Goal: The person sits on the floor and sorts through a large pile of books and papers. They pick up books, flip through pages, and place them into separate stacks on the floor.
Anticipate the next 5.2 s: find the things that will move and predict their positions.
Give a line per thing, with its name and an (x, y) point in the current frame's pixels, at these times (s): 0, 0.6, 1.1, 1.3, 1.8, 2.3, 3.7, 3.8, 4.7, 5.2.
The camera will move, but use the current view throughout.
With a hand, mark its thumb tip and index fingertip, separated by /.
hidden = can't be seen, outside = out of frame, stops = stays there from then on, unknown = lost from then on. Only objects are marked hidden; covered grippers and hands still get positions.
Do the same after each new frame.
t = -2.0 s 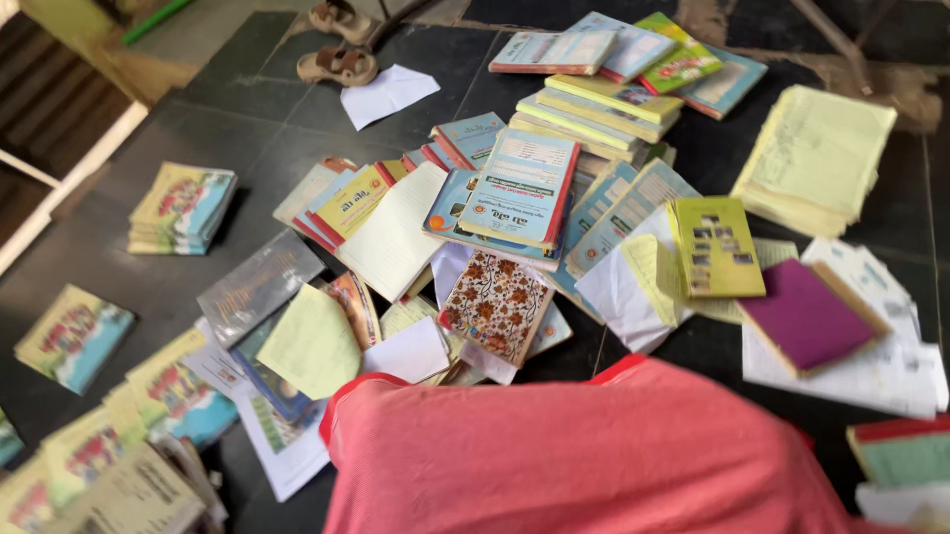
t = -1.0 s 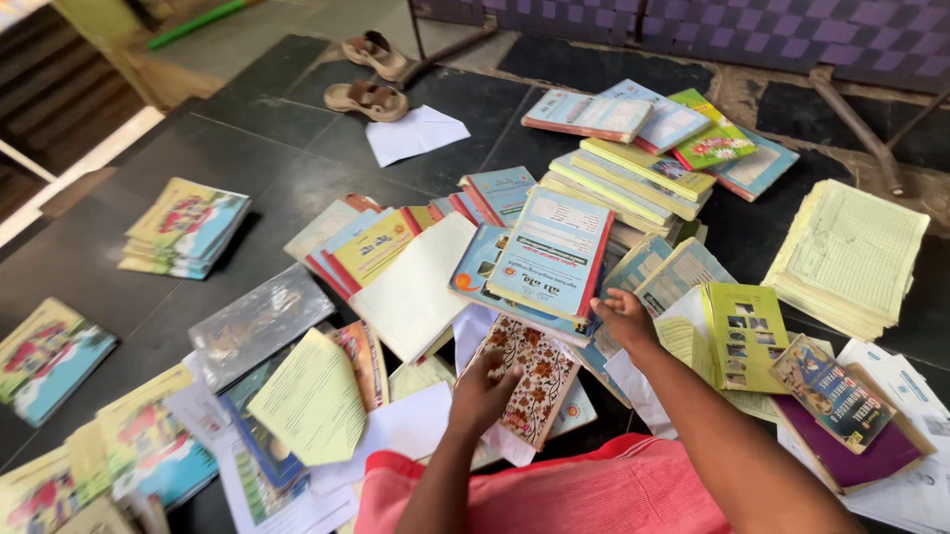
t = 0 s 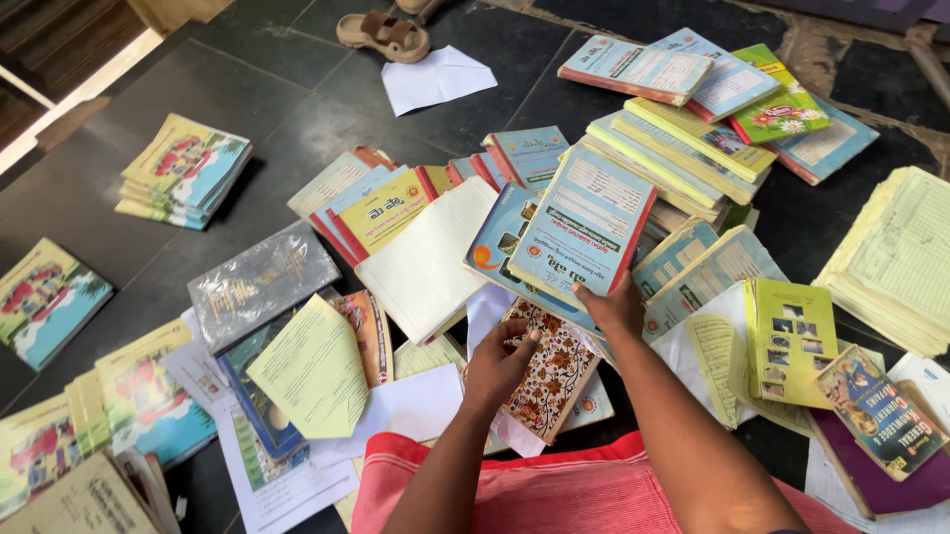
light blue register with red spine: (583, 225) (589, 224) (574, 233) (574, 233) (574, 233) (569, 218) (560, 318) (587, 324) (495, 303) (114, 515)
left hand: (536, 336)/(526, 329) (512, 338)/(505, 330) (489, 371)/(478, 365) (496, 384)/(482, 376) (507, 353)/(501, 343) (499, 323)/(502, 317) (498, 366)/(462, 319) (500, 353)/(480, 323) (425, 377)/(410, 369) outside
right hand: (572, 290)/(616, 272) (581, 253)/(628, 261) (612, 289)/(599, 290) (637, 335)/(624, 330) (608, 274)/(608, 274) (549, 241)/(573, 245) (594, 361)/(598, 329) (597, 356)/(604, 320) (513, 376)/(535, 321) outside/(224, 484)

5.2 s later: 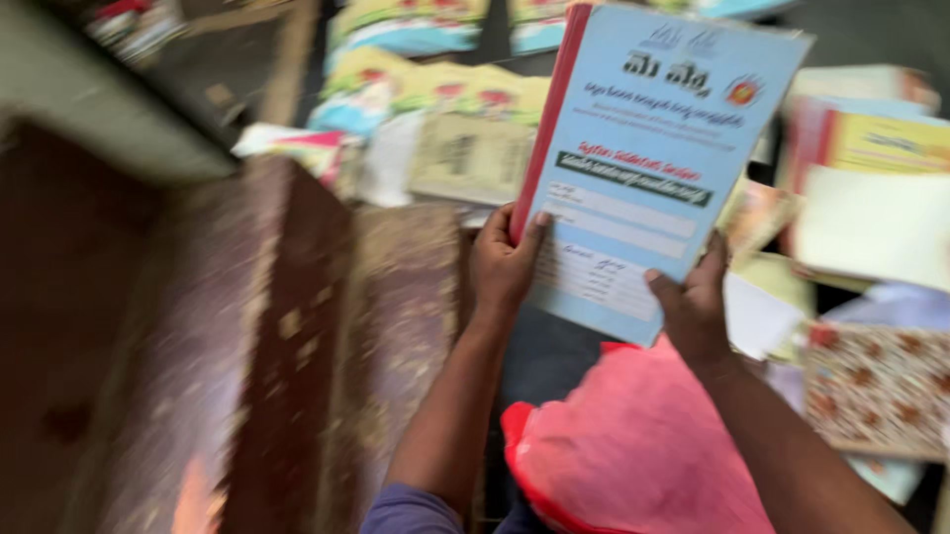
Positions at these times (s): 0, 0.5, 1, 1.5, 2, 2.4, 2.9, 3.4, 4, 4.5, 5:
light blue register with red spine: (653, 171) (410, 299) (416, 270) stops
left hand: (545, 216)/(532, 209) (414, 345)/(363, 315) (454, 315)/(415, 284) (945, 349)/(930, 289) outside outside outside outside outside outside outside
right hand: (653, 278)/(701, 218) (452, 378)/(452, 313) (485, 366)/(495, 300) (949, 404)/outside outside outside outside outside outside outside outside

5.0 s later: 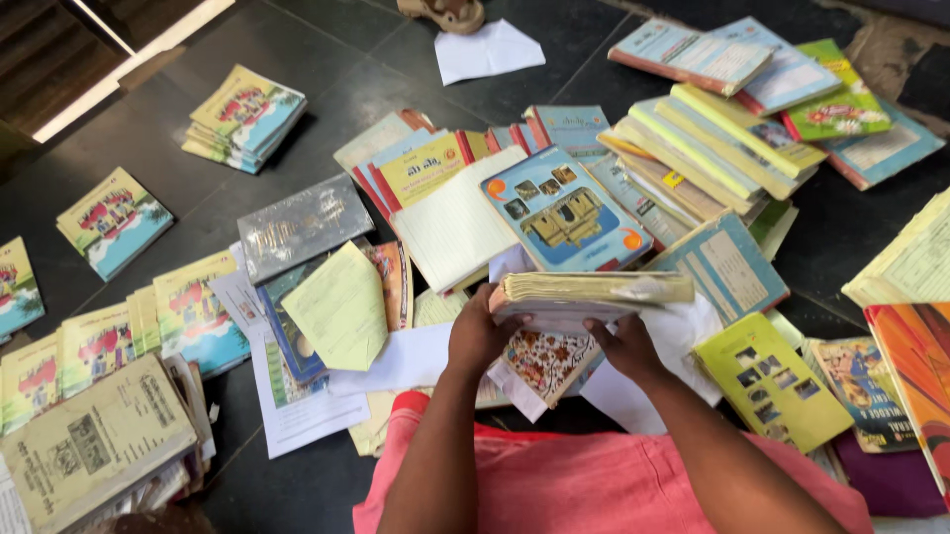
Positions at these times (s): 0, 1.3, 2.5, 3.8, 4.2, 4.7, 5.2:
thick worn pale blue register: (586, 301) (577, 308) (562, 313) outside outside outside outside
left hand: (527, 319)/(502, 287) (502, 339)/(481, 310) (508, 352)/(492, 338) outside outside outside outside
right hand: (586, 322)/(592, 309) (598, 345)/(616, 319) (604, 359)/(603, 330) outside outside outside outside

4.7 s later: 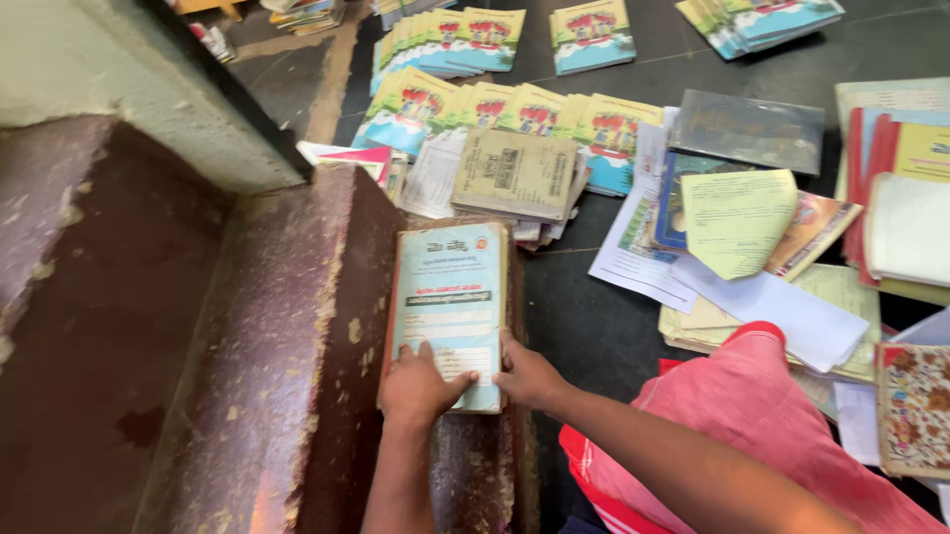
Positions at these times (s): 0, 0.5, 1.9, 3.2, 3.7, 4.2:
left hand: (476, 379)/(416, 341) (569, 339)/(538, 281) outside outside outside outside
right hand: (492, 377)/(497, 328) (625, 353)/(631, 303) outside outside outside outside

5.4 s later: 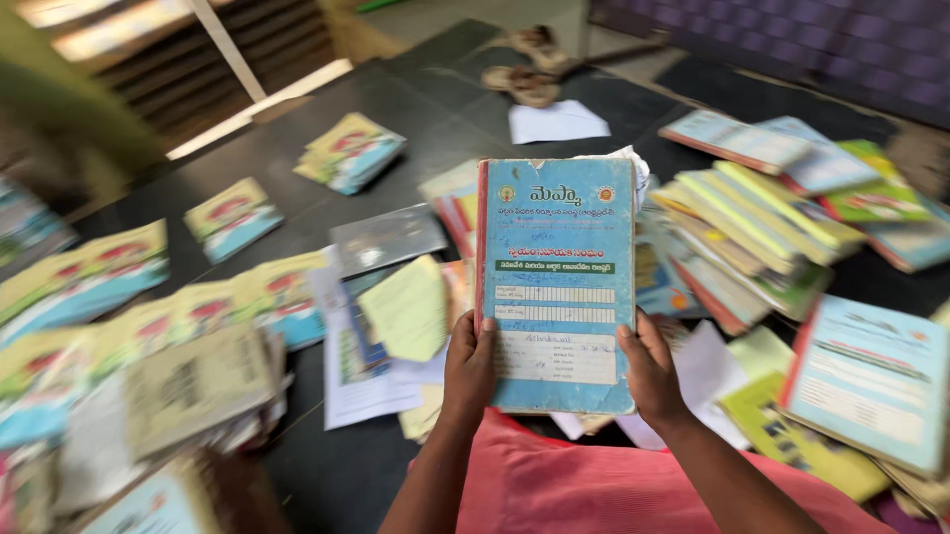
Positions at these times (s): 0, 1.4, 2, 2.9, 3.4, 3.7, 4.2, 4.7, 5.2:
bright blue register with ragged pages: (560, 285) outside outside stops
light blue register with torn cover: (712, 285) (712, 285) (712, 285) (712, 285) (712, 285) (704, 257) (713, 246) (660, 317) (634, 264)
left hand: (488, 321)/(495, 314) outside outside (624, 349)/(605, 329) (620, 336)/(613, 334) (611, 323)/(613, 332) (612, 316)/(617, 327) (616, 335)/(617, 324) (589, 327)/(583, 297)
right hand: (622, 330)/(606, 307) outside outside/(285, 506) (676, 346)/(671, 337) (744, 316)/(749, 321) (748, 303)/(743, 308) (731, 285)/(727, 290) (645, 387)/(641, 378) (692, 342)/(702, 308)

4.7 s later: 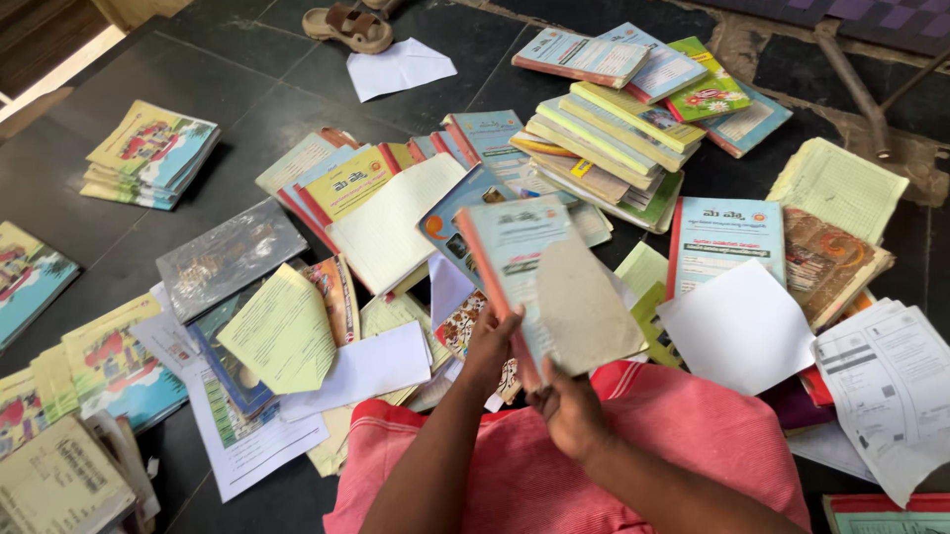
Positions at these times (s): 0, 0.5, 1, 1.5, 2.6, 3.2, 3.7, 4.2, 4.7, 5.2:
light blue register with torn cover: (549, 289) (509, 244) (549, 296) (545, 285) (367, 303) outside outside outside hidden hidden
left hand: (515, 311)/(516, 295) (486, 312)/(474, 279) (491, 320)/(476, 300) (492, 322)/(473, 304) (324, 391)/(306, 349) outside outside outside (526, 365)/(498, 322) (513, 336)/(502, 320)
right hand: (554, 355)/(549, 343) (586, 300)/(590, 260) (557, 318)/(563, 307) (558, 319)/(572, 293) (454, 348)/(448, 306) outside outside (310, 486)/(306, 447) (590, 311)/(586, 308) (641, 240)/(642, 242)

